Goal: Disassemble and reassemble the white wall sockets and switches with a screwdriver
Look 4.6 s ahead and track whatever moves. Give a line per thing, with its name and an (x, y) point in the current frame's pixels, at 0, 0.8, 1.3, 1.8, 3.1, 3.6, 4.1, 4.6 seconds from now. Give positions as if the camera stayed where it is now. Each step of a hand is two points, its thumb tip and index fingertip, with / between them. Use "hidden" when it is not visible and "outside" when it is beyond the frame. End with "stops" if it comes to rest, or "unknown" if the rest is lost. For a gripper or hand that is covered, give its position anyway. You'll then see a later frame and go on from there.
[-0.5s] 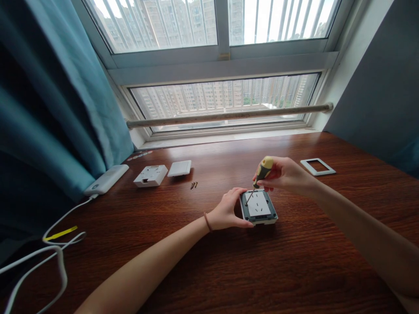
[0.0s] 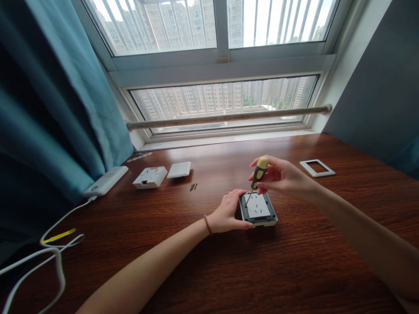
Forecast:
right hand: (258, 187)/(253, 168) (251, 182)/(264, 181) (254, 185)/(259, 177) (257, 185)/(252, 171) (261, 178)/(259, 168) (257, 177)/(254, 157) (259, 177)/(264, 174) (257, 184)/(263, 176)

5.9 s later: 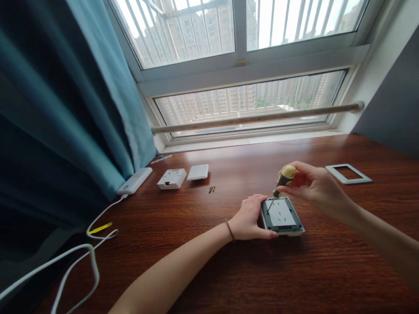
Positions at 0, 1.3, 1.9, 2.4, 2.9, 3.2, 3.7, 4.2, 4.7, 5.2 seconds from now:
yellow and grey screwdriver: (281, 186) (287, 184) (290, 189) (289, 188) (289, 184) (286, 185) (285, 189) (303, 174) (313, 171) (313, 172)
left hand: (279, 241)/(273, 198) (278, 238)/(272, 198) (278, 238)/(273, 199) (278, 238)/(272, 198) (278, 238)/(273, 198) (278, 239)/(272, 197) (278, 238)/(272, 197) (271, 222)/(262, 185) (210, 189)/(208, 192) (212, 188)/(208, 192)
right hand: (280, 190)/(283, 180) (284, 188)/(276, 167) (282, 186)/(293, 181) (293, 192)/(286, 182) (282, 184)/(280, 166) (288, 190)/(285, 179) (276, 191)/(298, 184) (296, 169)/(304, 166) (304, 163)/(312, 162) (303, 164)/(311, 163)

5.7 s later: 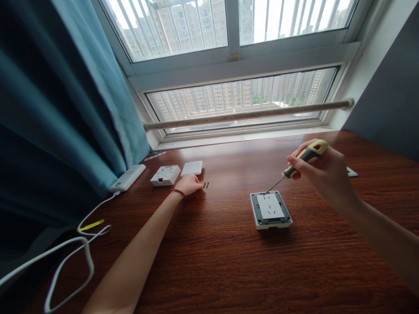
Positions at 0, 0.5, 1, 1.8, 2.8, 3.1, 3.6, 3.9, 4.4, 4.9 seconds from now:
yellow and grey screwdriver: (297, 166) (310, 167) (333, 174) (332, 178) (335, 184) (304, 168) (291, 166) (293, 167) (292, 171) (301, 174)
small dark screw: (202, 186) (254, 188) (298, 190) (292, 192) (292, 197) (295, 202) (295, 201) (295, 201) (295, 203) hidden
left hand: (203, 187)/(200, 189) (244, 188)/(244, 185) (286, 195)/(283, 194) (283, 197)/(282, 196) (284, 201)/(285, 201) (286, 202)/(286, 203) (283, 203)/(283, 202) (283, 203)/(283, 203) stops
right hand: (289, 159)/(297, 157) (322, 154)/(317, 157) (335, 171)/(339, 167) (331, 179)/(338, 174) (329, 191)/(342, 175) (300, 178)/(307, 160) (287, 170)/(290, 157) (288, 171)/(293, 158) (288, 177)/(292, 162) (290, 180)/(298, 175)

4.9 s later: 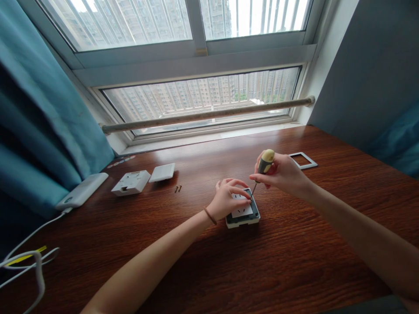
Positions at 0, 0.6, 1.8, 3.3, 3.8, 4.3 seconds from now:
left hand: (252, 203)/(250, 202) (249, 215)/(250, 188) (248, 214)/(253, 194) stops
right hand: (251, 178)/(260, 172) (256, 180)/(255, 165) (248, 181)/(248, 168) (256, 185)/(254, 174) (251, 183)/(250, 172) (247, 182)/(248, 173)

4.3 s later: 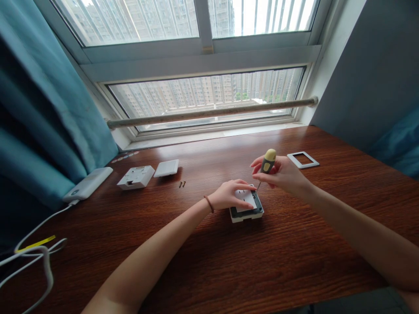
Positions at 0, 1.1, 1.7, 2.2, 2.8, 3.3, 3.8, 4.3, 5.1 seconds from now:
right hand: (253, 177)/(252, 169) (264, 170)/(256, 145) (259, 170)/(257, 148) (263, 163)/(269, 158) (262, 163)/(273, 157) (264, 168)/(257, 141) (260, 172)/(257, 146) (258, 169)/(264, 152) (262, 166)/(259, 151)

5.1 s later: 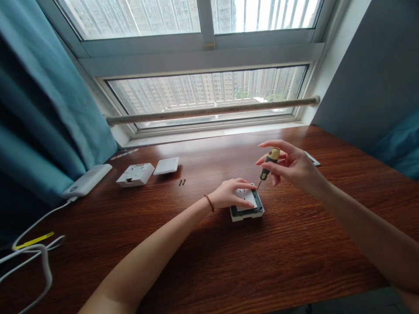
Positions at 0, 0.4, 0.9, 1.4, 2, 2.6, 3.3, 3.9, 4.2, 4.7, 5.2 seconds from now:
yellow and grey screwdriver: (268, 167) (270, 167) (263, 167) (264, 169) (264, 170) (265, 170) (266, 171) (282, 162) (312, 175) (276, 209) (292, 178)
left hand: (254, 207)/(257, 190) (254, 207)/(257, 190) (253, 207)/(257, 189) (254, 207)/(257, 190) (254, 207)/(257, 190) (254, 207)/(257, 190) (254, 207)/(257, 189) (249, 195)/(255, 176) (238, 212)/(234, 176) (238, 217)/(234, 187) (236, 217)/(233, 186)
right hand: (265, 165)/(261, 149) (267, 169)/(276, 159) (265, 169)/(257, 149) (259, 175)/(262, 161) (264, 174)/(263, 156) (262, 173)/(259, 147) (261, 174)/(271, 162) (277, 157)/(298, 153) (298, 153)/(300, 160) (257, 197)/(252, 189) (282, 170)/(281, 172)

